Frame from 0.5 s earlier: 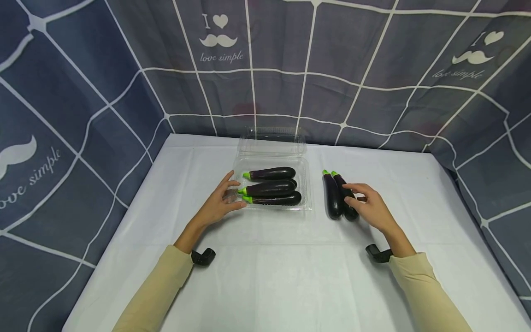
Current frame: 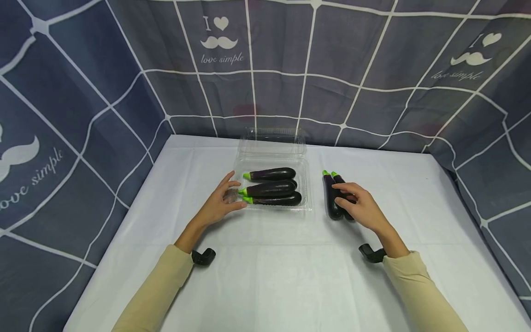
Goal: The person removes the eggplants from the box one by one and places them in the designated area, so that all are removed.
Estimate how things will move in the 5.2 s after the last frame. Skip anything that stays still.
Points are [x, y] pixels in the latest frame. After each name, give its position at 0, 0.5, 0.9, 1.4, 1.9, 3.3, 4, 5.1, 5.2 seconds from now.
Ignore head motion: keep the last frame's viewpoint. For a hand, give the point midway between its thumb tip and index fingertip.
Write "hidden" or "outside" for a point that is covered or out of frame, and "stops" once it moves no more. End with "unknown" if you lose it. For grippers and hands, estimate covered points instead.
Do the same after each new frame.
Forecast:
right hand: [334, 193] [321, 193] [316, 191] [302, 191] [286, 190] [266, 188] [266, 189] [272, 185] [273, 184]

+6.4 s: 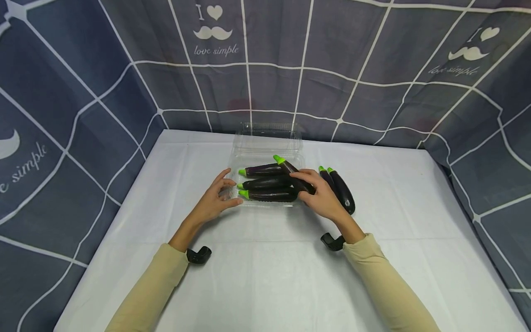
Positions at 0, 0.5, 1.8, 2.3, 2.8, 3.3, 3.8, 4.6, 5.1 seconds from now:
dark purple eggplant with green stem: [295, 175] [304, 181] [321, 186] [323, 190] [329, 189] [342, 186] [352, 189] [361, 189] [360, 192]
right hand: [294, 184] [298, 189] [317, 193] [318, 195] [324, 195] [338, 192] [348, 193] [360, 191] [358, 192]

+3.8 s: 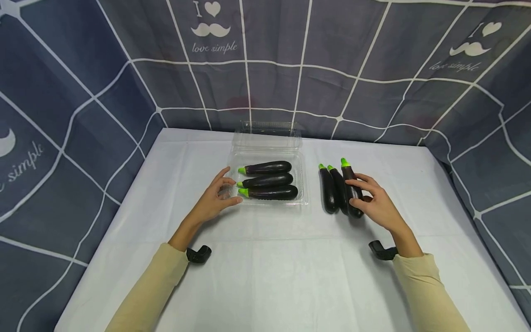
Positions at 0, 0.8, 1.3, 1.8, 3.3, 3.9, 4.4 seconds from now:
right hand: [349, 191] [360, 189] [359, 190] [357, 191] [358, 194] [358, 193] [360, 190]

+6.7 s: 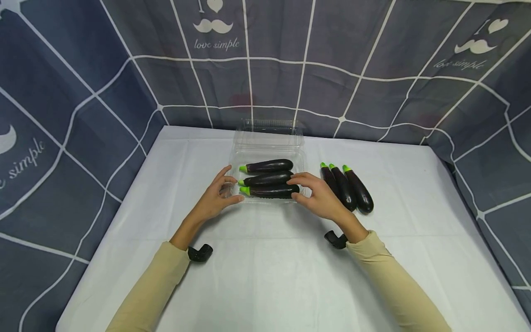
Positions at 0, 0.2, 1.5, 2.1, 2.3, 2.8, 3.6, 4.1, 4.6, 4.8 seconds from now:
dark purple eggplant with green stem: [271, 191] [271, 191] [269, 191] [269, 192] [268, 191] [266, 186] [268, 185] [269, 179] [273, 174] [278, 175]
right hand: [288, 189] [281, 190] [270, 191] [269, 191] [268, 191] [269, 186] [269, 189] [270, 185] [272, 181] [274, 181]

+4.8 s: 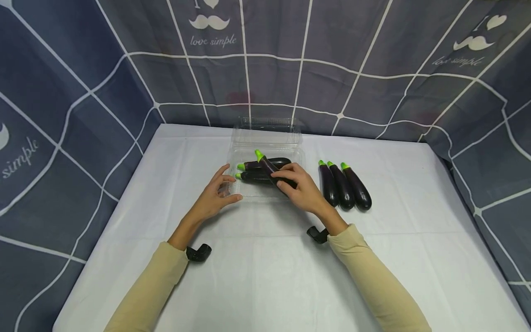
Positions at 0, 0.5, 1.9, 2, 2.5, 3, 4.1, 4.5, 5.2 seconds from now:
dark purple eggplant with green stem: [276, 173] [285, 176] [301, 181] [303, 181] [308, 182] [317, 183] [328, 189] [333, 189] [344, 186]
right hand: [272, 179] [279, 180] [292, 188] [294, 188] [299, 188] [309, 189] [321, 193] [325, 193] [339, 189]

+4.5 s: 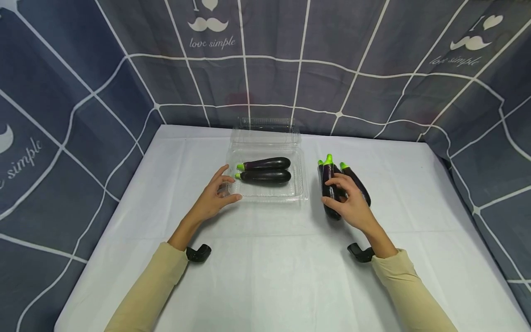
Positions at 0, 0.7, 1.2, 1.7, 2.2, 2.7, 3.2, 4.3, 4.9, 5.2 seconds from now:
dark purple eggplant with green stem: [331, 188] [342, 186] [350, 185] [357, 184] [361, 184] [363, 185] [365, 185] [372, 185] stops
right hand: [323, 192] [337, 189] [345, 188] [354, 187] [358, 185] [356, 187] [361, 186] [370, 185] [376, 182] [375, 181]

